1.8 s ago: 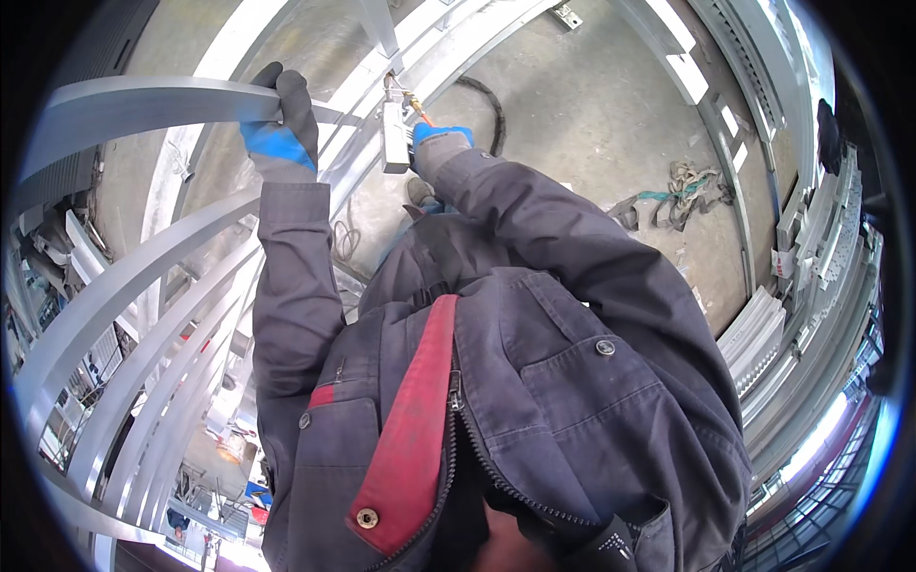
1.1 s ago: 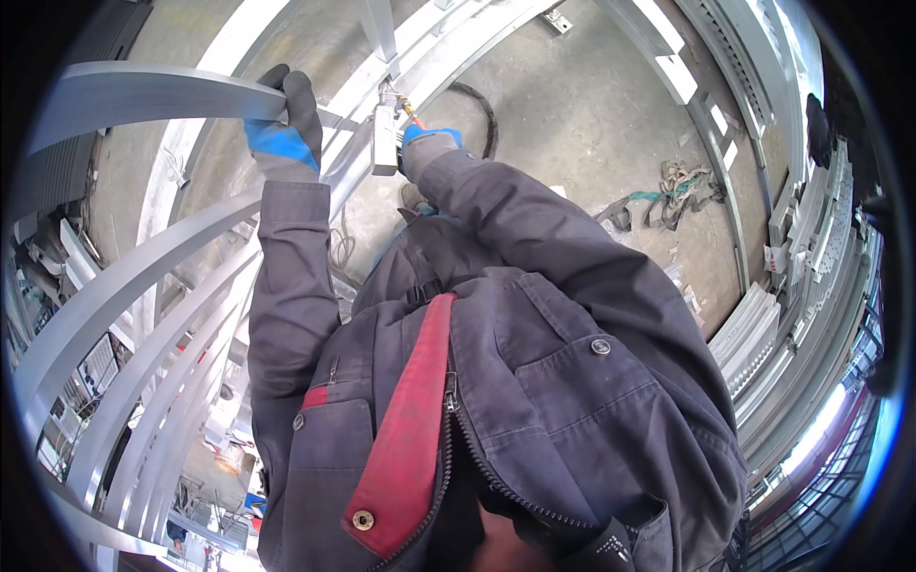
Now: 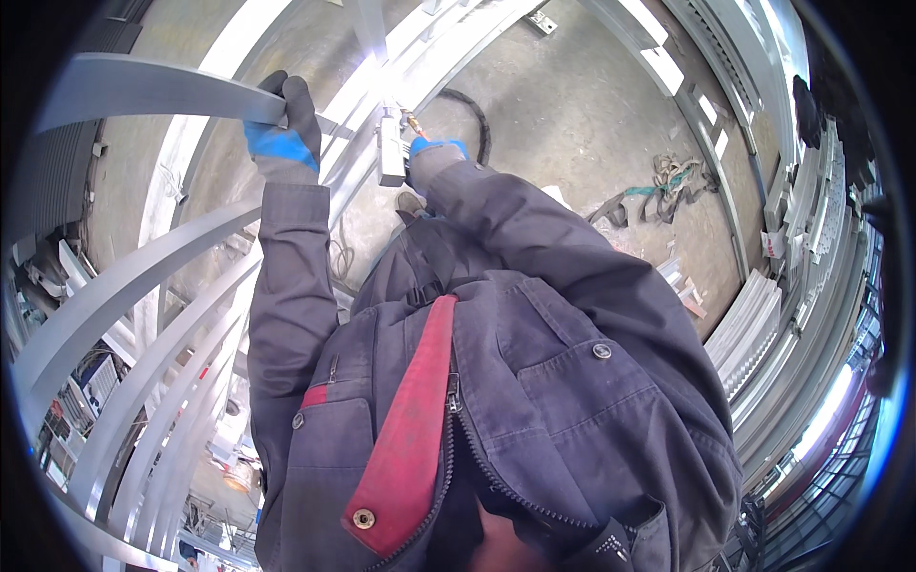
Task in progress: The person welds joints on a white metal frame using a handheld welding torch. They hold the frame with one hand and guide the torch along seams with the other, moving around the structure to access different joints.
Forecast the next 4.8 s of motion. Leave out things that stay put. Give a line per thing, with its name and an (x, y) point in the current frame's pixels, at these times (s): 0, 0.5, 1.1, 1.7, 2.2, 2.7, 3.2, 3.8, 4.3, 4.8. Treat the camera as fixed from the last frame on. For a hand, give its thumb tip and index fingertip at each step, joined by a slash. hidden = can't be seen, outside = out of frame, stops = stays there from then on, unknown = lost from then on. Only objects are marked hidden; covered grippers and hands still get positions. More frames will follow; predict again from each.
silver handheld welding torch with hose: (391, 144) (432, 99) (426, 89) (425, 85) (429, 89) (459, 90) (470, 50) stops
left hand: (301, 80)/(286, 80) (282, 91)/(270, 88) (275, 100)/(256, 101) (274, 99)/(260, 101) (275, 99)/(260, 100) (278, 100)/(254, 102) (403, 135)/(378, 128) (432, 85)/(399, 75) outside outside
right hand: (417, 171)/(421, 162) (452, 127)/(462, 119) (453, 107)/(455, 102) (456, 108)/(452, 103) (462, 114)/(459, 108) (484, 114)/(489, 105) (492, 71)/(495, 70) (489, 64)/(494, 59) (488, 65)/(490, 62) (488, 69)/(491, 66)

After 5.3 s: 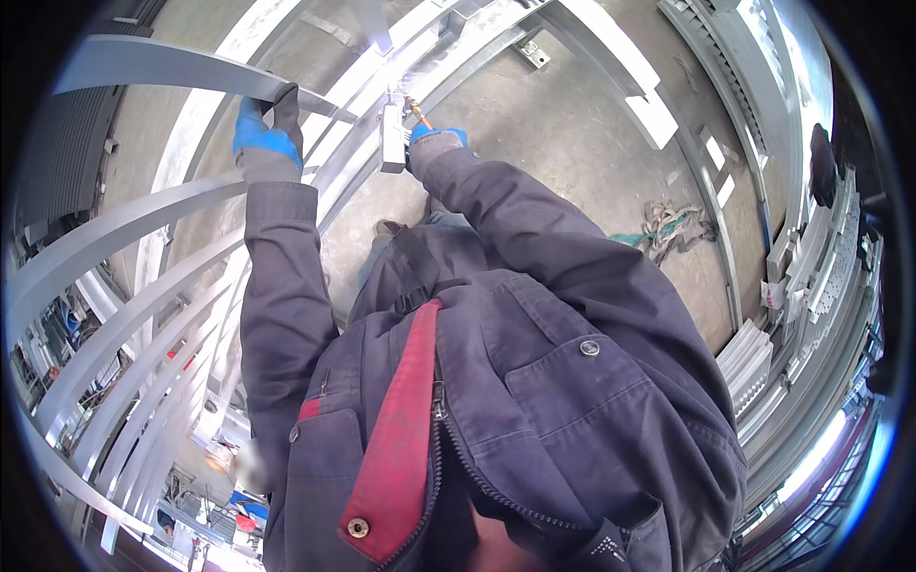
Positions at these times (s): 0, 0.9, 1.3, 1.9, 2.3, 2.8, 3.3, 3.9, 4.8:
silver handheld welding torch with hose: (394, 133) (428, 86) (431, 79) (432, 79) (435, 82) (442, 86) (547, 121) (617, 98) (640, 77)
left hand: (295, 86)/(276, 84) (296, 93)/(277, 85) (288, 104)/(267, 94) (289, 103)/(264, 95) (289, 102)/(268, 94) (288, 103)/(268, 95) (283, 108)/(262, 96) (390, 137)/(370, 127) (474, 19)/(458, 15)
right hand: (413, 158)/(423, 152) (444, 115)/(457, 108) (455, 102)/(460, 94) (451, 103)/(460, 98) (457, 106)/(465, 99) (467, 109)/(471, 102) (537, 145)/(553, 136) (602, 104)/(597, 106) (634, 83)/(622, 90)

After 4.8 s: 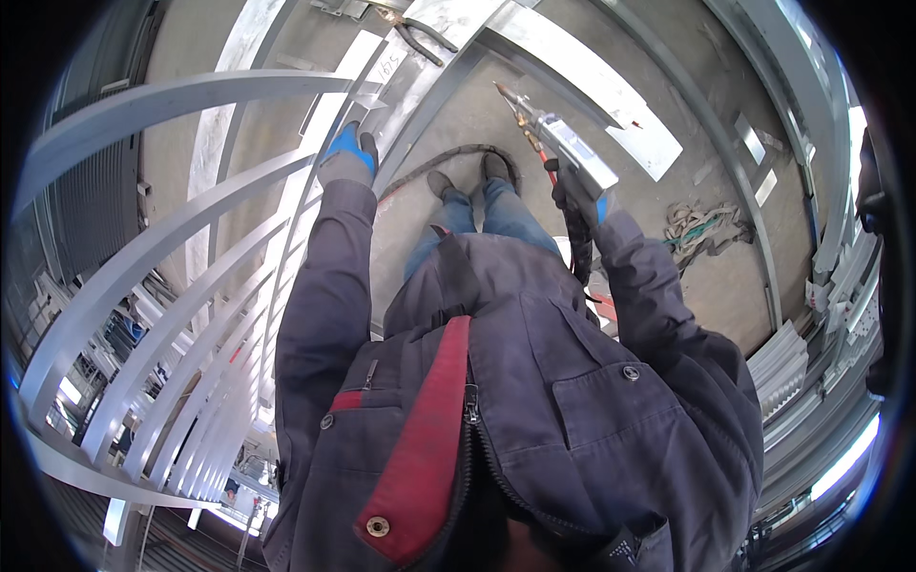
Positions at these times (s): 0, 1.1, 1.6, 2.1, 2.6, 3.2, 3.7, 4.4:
silver handheld welding torch with hose: (574, 152) (443, 50) (440, 47) (444, 45) (447, 49) (491, 77) (555, 148) (558, 159)
left hand: (363, 132)/(353, 124) (298, 50)/(283, 53) (295, 74)/(282, 52) (303, 49)/(292, 52) (305, 49)/(292, 52) (299, 56)/(289, 48) (368, 160)/(351, 145) (371, 133)/(365, 131)
right hand: (557, 171)/(551, 171) (433, 66)/(442, 76) (430, 61)/(443, 77) (438, 61)/(451, 75) (448, 66)/(457, 74) (492, 91)/(492, 115) (548, 169)/(540, 180) (549, 184)/(545, 189)

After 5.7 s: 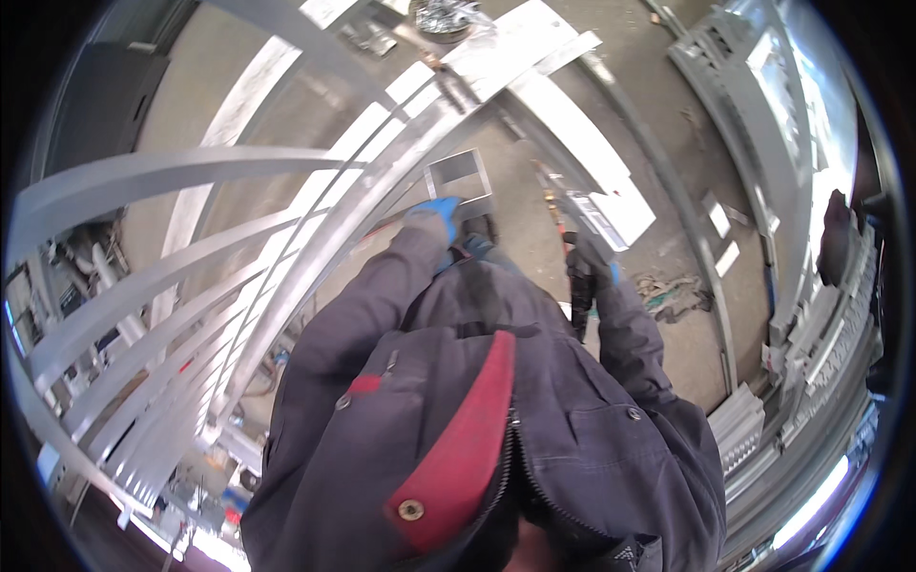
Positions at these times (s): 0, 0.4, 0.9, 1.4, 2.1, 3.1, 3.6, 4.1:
silver handheld welding torch with hose: (590, 219) (581, 224) (488, 166) (438, 148) (423, 138) (422, 142) (425, 147) (448, 167)
short square metal tube piece: (459, 182) (452, 199) (361, 277) (358, 316) (369, 298) (354, 288) (354, 285) (360, 283)
left hand: (453, 216)/(455, 200) (447, 225)/(439, 216) (395, 277)/(388, 271) (380, 318)/(378, 309) (377, 317)/(375, 305) (370, 299)/(365, 295) (371, 297)/(366, 293) (376, 292)/(374, 286)
right hand: (577, 244)/(567, 238) (569, 245)/(558, 238) (490, 180)/(483, 195) (437, 158)/(439, 178) (415, 150)/(423, 168) (414, 155)/(424, 168) (419, 158)/(429, 172) (435, 197)/(444, 195)

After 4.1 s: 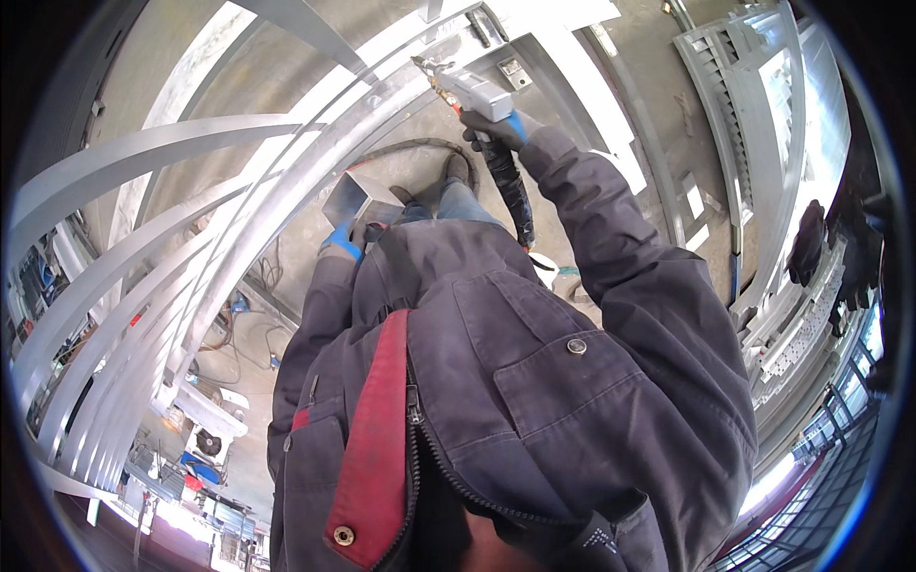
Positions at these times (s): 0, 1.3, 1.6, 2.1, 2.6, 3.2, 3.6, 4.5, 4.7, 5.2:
silver handheld welding torch with hose: (474, 92) (408, 91) (407, 94) (408, 94) (412, 98) (493, 131) (589, 189) (625, 254) (626, 231) (621, 163)
short square metal tube piece: (359, 204) (354, 204) (354, 202) (351, 205) (351, 207) (359, 205) (425, 167) (609, 76) stops
left hand: (363, 224)/(359, 219) (352, 226)/(348, 219) (352, 222)/(347, 221) (349, 227)/(344, 223) (351, 228)/(347, 222) (361, 223)/(357, 219) (415, 189)/(411, 180) (595, 99)/(599, 88) (587, 112)/(593, 96) (361, 93)/(351, 89)
right hand: (458, 119)/(462, 121) (419, 120)/(434, 109) (414, 126)/(434, 110) (418, 126)/(437, 115) (421, 131)/(443, 119) (491, 161)/(510, 154) (567, 200)/(565, 197) (599, 260)/(600, 250) (600, 237)/(599, 227) (595, 179)/(595, 163)

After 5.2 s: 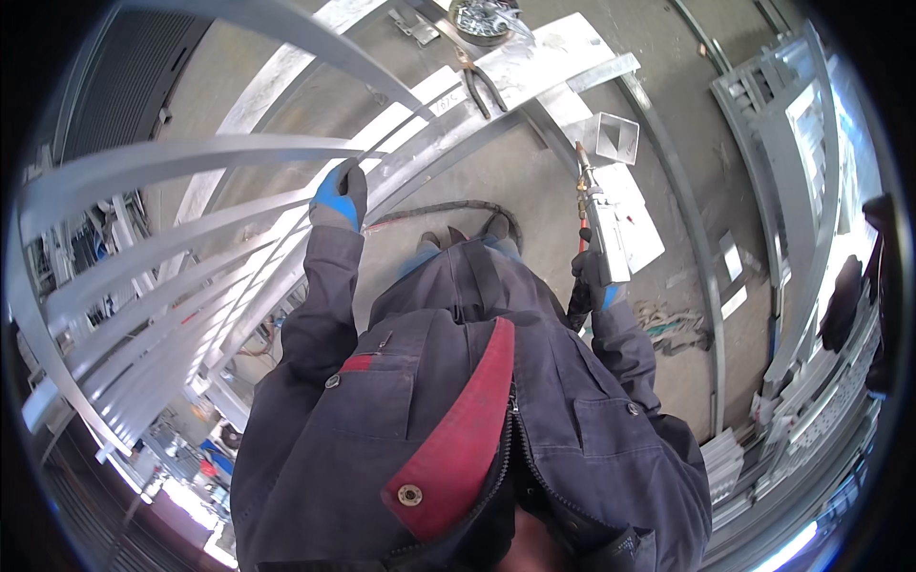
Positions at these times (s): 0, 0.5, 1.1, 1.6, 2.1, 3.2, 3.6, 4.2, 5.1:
silver handheld welding torch with hose: (607, 236) (580, 234) (612, 292) (623, 353) (632, 275) (596, 268) (584, 269) (580, 267) (579, 261)
short square metal tube piece: (613, 139) (613, 139) (613, 139) (614, 138) (447, 196) (361, 190) stops
left hand: (362, 174)/(357, 167) (354, 199)/(358, 193) (470, 168)/(473, 176) (616, 148)/(592, 139) (424, 214)/(422, 218) (350, 205)/(354, 210) (351, 215)/(357, 219) (351, 212)/(357, 216) (352, 222)/(361, 228)
right hand: (578, 253)/(582, 236) (556, 256)/(558, 240) (585, 308)/(587, 297) (593, 352)/(604, 338) (607, 285)/(606, 276) (570, 283)/(573, 269) (562, 286)/(564, 273) (559, 284)/(561, 274) (560, 279)/(567, 270)

